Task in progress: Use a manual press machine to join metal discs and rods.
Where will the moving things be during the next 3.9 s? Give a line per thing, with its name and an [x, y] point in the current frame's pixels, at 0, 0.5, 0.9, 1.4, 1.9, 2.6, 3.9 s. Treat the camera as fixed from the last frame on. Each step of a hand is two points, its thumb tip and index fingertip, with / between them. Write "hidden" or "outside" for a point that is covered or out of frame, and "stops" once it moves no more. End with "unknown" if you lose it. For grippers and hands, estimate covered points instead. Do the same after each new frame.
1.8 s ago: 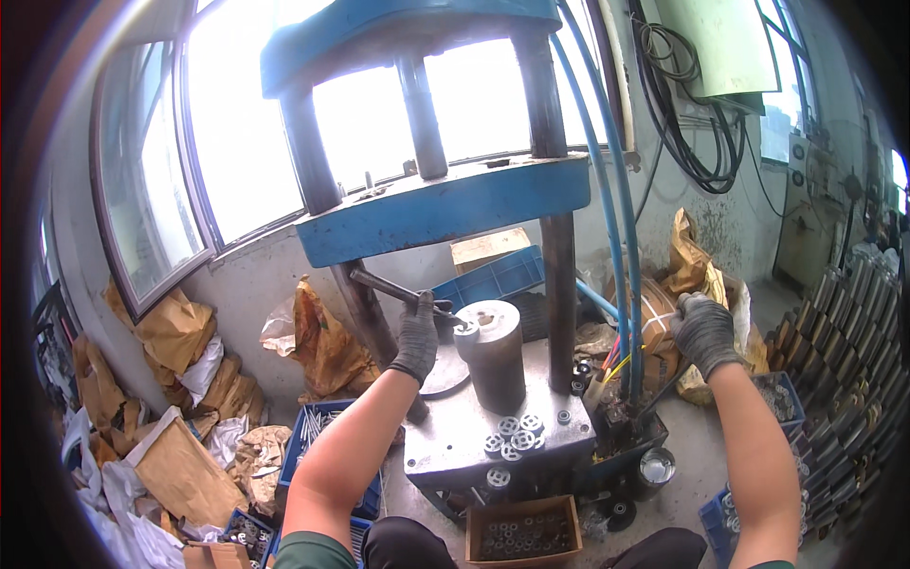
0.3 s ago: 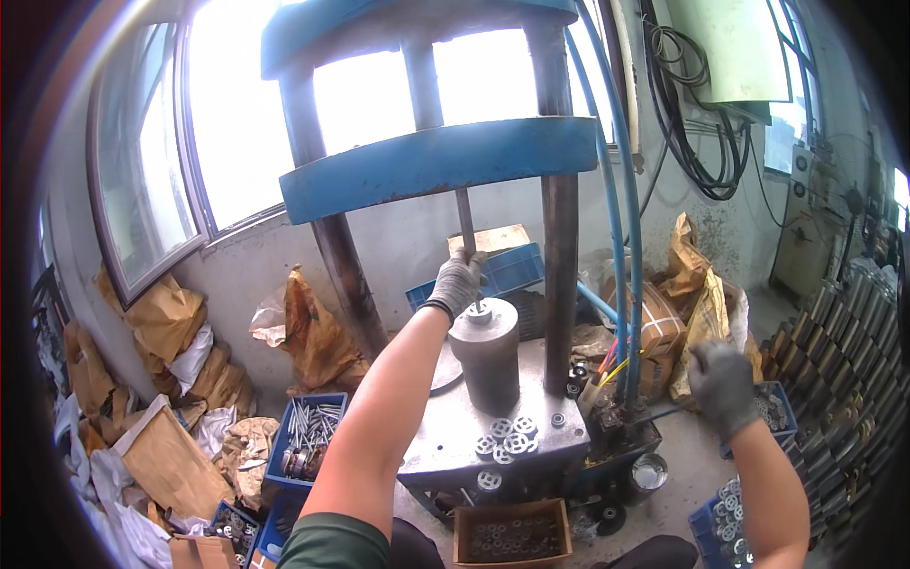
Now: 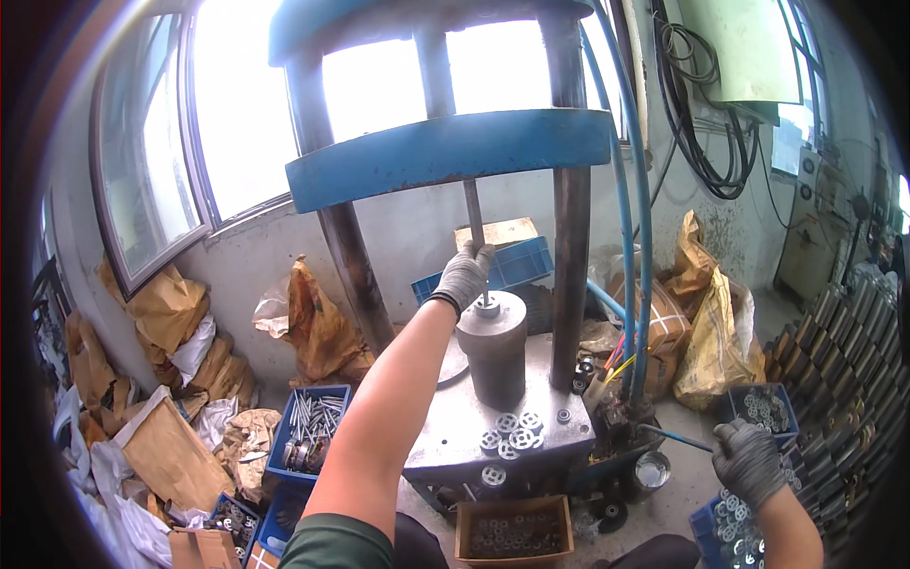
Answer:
long metal press lever: [685, 440] [686, 449] [681, 462] [681, 472] [682, 467] [682, 397] [679, 468]
thin steel rod with collar: [485, 292] [488, 294] [486, 293] [488, 295] [486, 271] stops
left hand: [489, 250]/[483, 245] [494, 249]/[489, 246] [494, 248]/[489, 249] [497, 248]/[490, 250] [496, 266]/[486, 263] [494, 278]/[498, 278] [495, 282]/[498, 282]
right hand: [721, 442]/[721, 430] [714, 481]/[706, 468] [702, 507]/[699, 500] [691, 525]/[698, 524] [694, 523]/[696, 517] [714, 329]/[717, 291] [694, 526]/[694, 522]

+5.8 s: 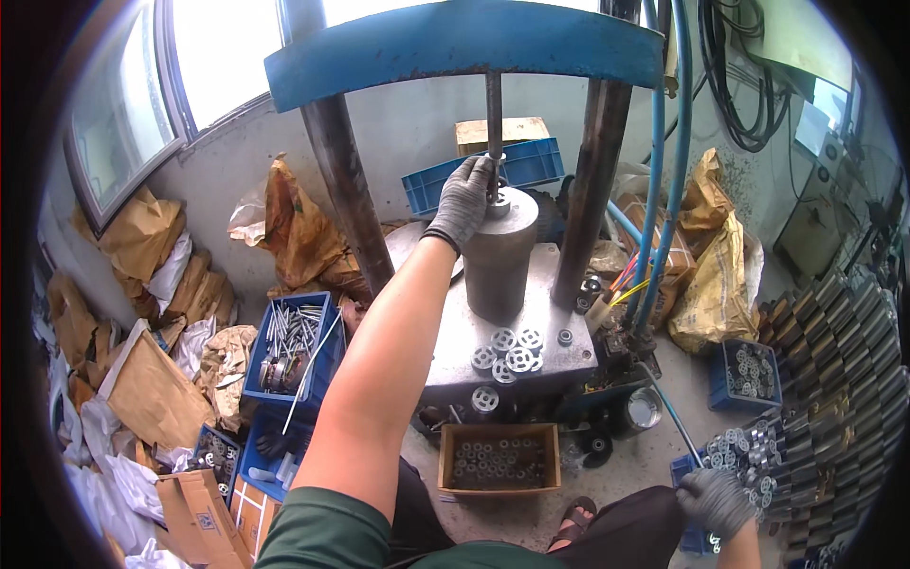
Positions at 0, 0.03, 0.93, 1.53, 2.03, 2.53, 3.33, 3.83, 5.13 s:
long metal press lever: [675, 420] [675, 419] [684, 409] [684, 411] [686, 411] [698, 342] [700, 360] [704, 396] [704, 396]
blue press crossbeam: [464, 40] [462, 40] [455, 61] [453, 68] [455, 70] [462, 65] [460, 47] stops
dark steel sleeve tube: [495, 114] [493, 114] [499, 126] [496, 131] [496, 132] [492, 132] [462, 281] [467, 358] [466, 355]
thin steel rod with collar: [495, 179] [493, 179] [498, 186] [496, 189] [496, 190] [492, 190] [472, 346] [462, 428] [389, 324]
perforated metal disc: [498, 205] [498, 205] [498, 205] [498, 205] [498, 205] [498, 205] [479, 347] [470, 416] [410, 322]
left hand: [489, 156]/[503, 163] [487, 156]/[501, 163] [494, 163]/[503, 168] [492, 168]/[502, 175] [486, 167]/[497, 165] [490, 164]/[494, 165] [470, 331]/[487, 336] [469, 382]/[472, 394] [401, 331]/[387, 324]
right hand: [684, 490]/[687, 488] [682, 490]/[686, 489] [697, 471]/[695, 464] [698, 470]/[693, 460] [700, 469]/[697, 456] [735, 269]/[742, 267] [732, 311]/[742, 314] [569, 460]/[577, 446] [540, 495]/[543, 479]

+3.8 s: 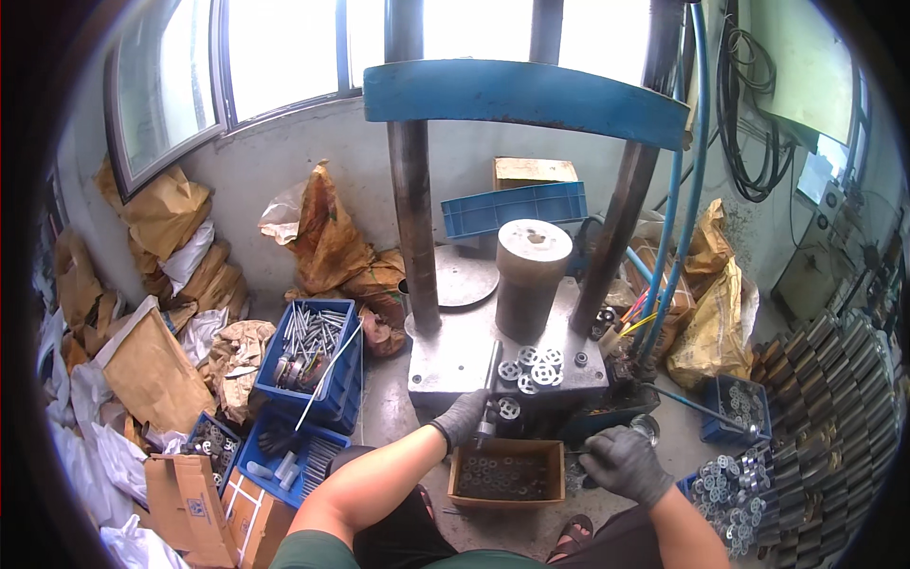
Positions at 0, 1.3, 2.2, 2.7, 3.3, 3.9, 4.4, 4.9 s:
thin steel rod with collar: [481, 434] [419, 332] stops
perforated metal disc: [486, 425] [438, 333] [442, 331] hidden hidden [442, 329] stops
left hand: [490, 392]/[492, 404] [429, 341]/[416, 332] [438, 330]/[425, 331] [486, 336]/[477, 327] [418, 326]/[418, 313] [339, 479]/[337, 479] [327, 480]/[321, 479] [306, 479]/[307, 480]
right hand: [585, 460]/[592, 448] [549, 501]/[551, 488] [564, 509]/[561, 501] [518, 489]/[511, 474] [527, 487]/[521, 477] [596, 464]/[587, 462] [589, 467]/[588, 464] [590, 447]/[588, 443]

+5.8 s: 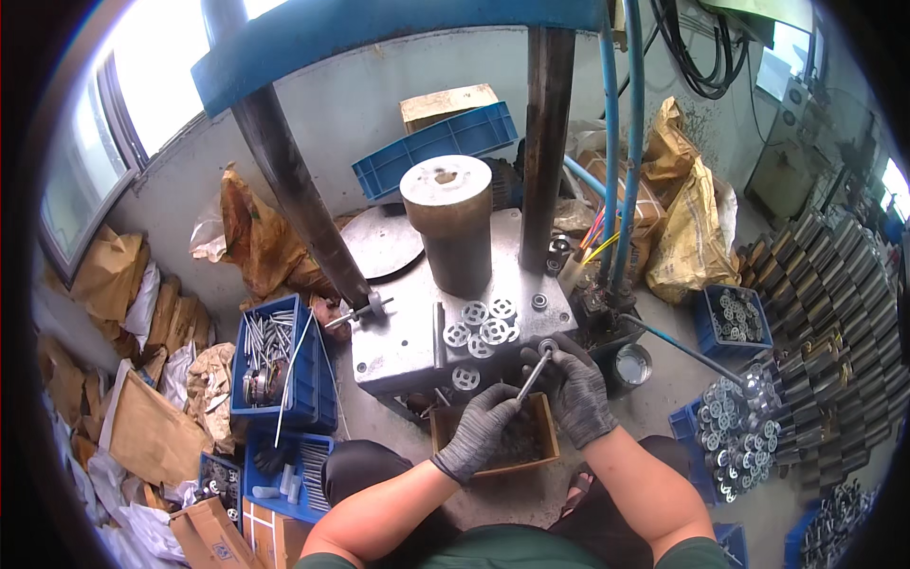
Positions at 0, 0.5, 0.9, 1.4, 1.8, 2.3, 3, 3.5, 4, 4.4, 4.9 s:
thin steel rod: [529, 383] [532, 384] [530, 393] [530, 395] [532, 389] [533, 375] [569, 365] [581, 366] [559, 378] [525, 350] [463, 414]
small metal washer: [547, 347] [544, 361] [543, 363] [543, 365] [543, 367] hidden hidden hidden hidden hidden [459, 406]
perforated metal disc: [465, 377] [465, 377] [465, 377] [465, 377] [465, 377] [465, 377] [484, 395] [473, 337] [459, 254] [445, 173] [445, 173]
left hand: [517, 399]/[524, 394] [524, 406]/[529, 402] [525, 408]/[529, 402] [524, 409]/[531, 405] [524, 406]/[531, 397] [522, 400]/[528, 394] [491, 402]/[485, 392] [479, 242]/[473, 204] [470, 204]/[446, 162] [514, 359]/[509, 332] [479, 426]/[481, 422]
right hand: [558, 355]/[551, 336] [557, 349]/[542, 342] [548, 355]/[535, 353] [545, 358]/[531, 358] [553, 353]/[532, 354] [531, 368]/[509, 372] [576, 339]/[566, 340] [591, 332]/[583, 337] [570, 338]/[563, 346] [529, 365]/[526, 354] [516, 388]/[516, 373]

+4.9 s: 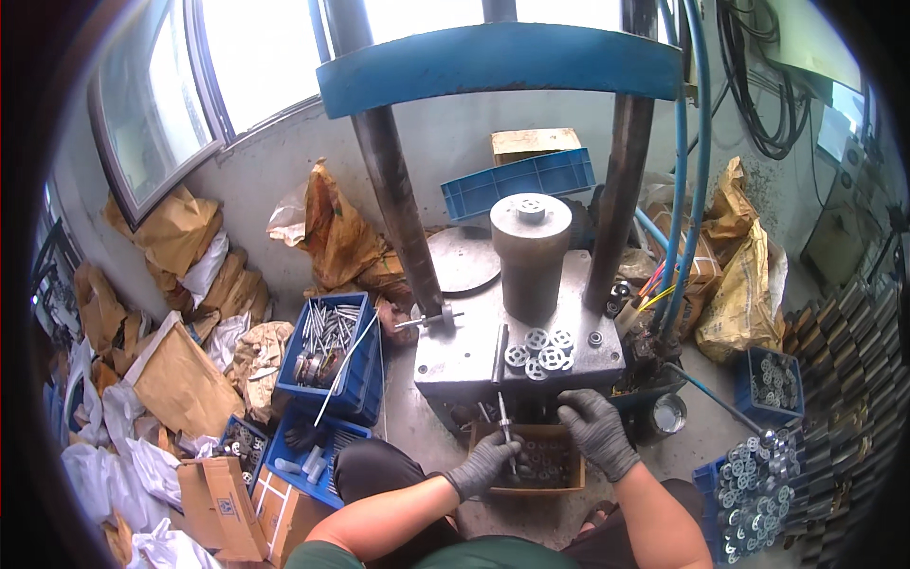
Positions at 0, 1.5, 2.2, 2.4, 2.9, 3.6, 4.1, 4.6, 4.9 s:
long metal press lever: [718, 400] [715, 388] [715, 331] [716, 337] [720, 365] [705, 398] [698, 417] stops
blue press crossbeam: [500, 58] [500, 58] [500, 58] [500, 58] [500, 58] [497, 31] [490, 36] [496, 48] [500, 54]
dark steel sleeve tube: [500, 354] [437, 326] [467, 137] [501, 128] [522, 116] [527, 113] [528, 111] [528, 121] [531, 126]
thin steel rod: [506, 430] [501, 363] [515, 192] [529, 196] [528, 196] [533, 176] stops
small metal washer: [505, 422] hidden hidden hidden hidden [531, 158] [530, 156] [530, 160] [532, 164]
left hand: [518, 443]/[521, 441] [506, 363]/[476, 318] [512, 180]/[501, 161] [527, 179]/[521, 159] [533, 180]/[526, 157] [539, 179]/[536, 181] [539, 179]/[535, 177] [539, 179]/[536, 181] [540, 182]/[542, 184]
right hand: [563, 412]/[565, 398] [749, 391]/[752, 380] [730, 259]/[751, 245] [739, 267]/[749, 254] [753, 327]/[756, 316] [719, 447]/[716, 429] [704, 481]/[709, 481] [712, 471]/[712, 465] [710, 479]/[710, 474]

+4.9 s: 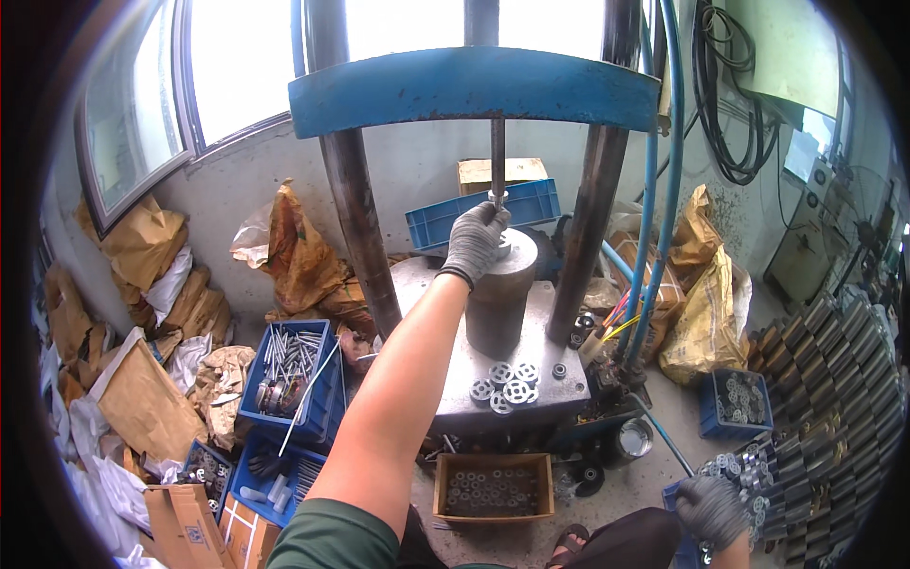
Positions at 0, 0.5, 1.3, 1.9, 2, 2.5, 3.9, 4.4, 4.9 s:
long metal press lever: [668, 442] [684, 377] [670, 435] [678, 420] [682, 397] [675, 426] [671, 442] [671, 437] [670, 432]
blue press crossbeam: [475, 85] [475, 85] [475, 93] [477, 97] [473, 95] [478, 95] [470, 118] stops
dark steel sleeve tube: [498, 156] [497, 155] [496, 161] [500, 162] [495, 162] [503, 158] [498, 176] stops
small metal washer: [498, 196] [497, 197] [496, 200] [501, 202] [496, 202] [505, 200] [501, 215] stops
right hand: [681, 499]/[681, 494] [738, 299]/[737, 303] [685, 488]/[685, 481] [718, 428]/[715, 414] [739, 362]/[737, 347] [701, 451]/[701, 438] [681, 500]/[678, 490] [688, 487]/[685, 475] [691, 485]/[687, 472]

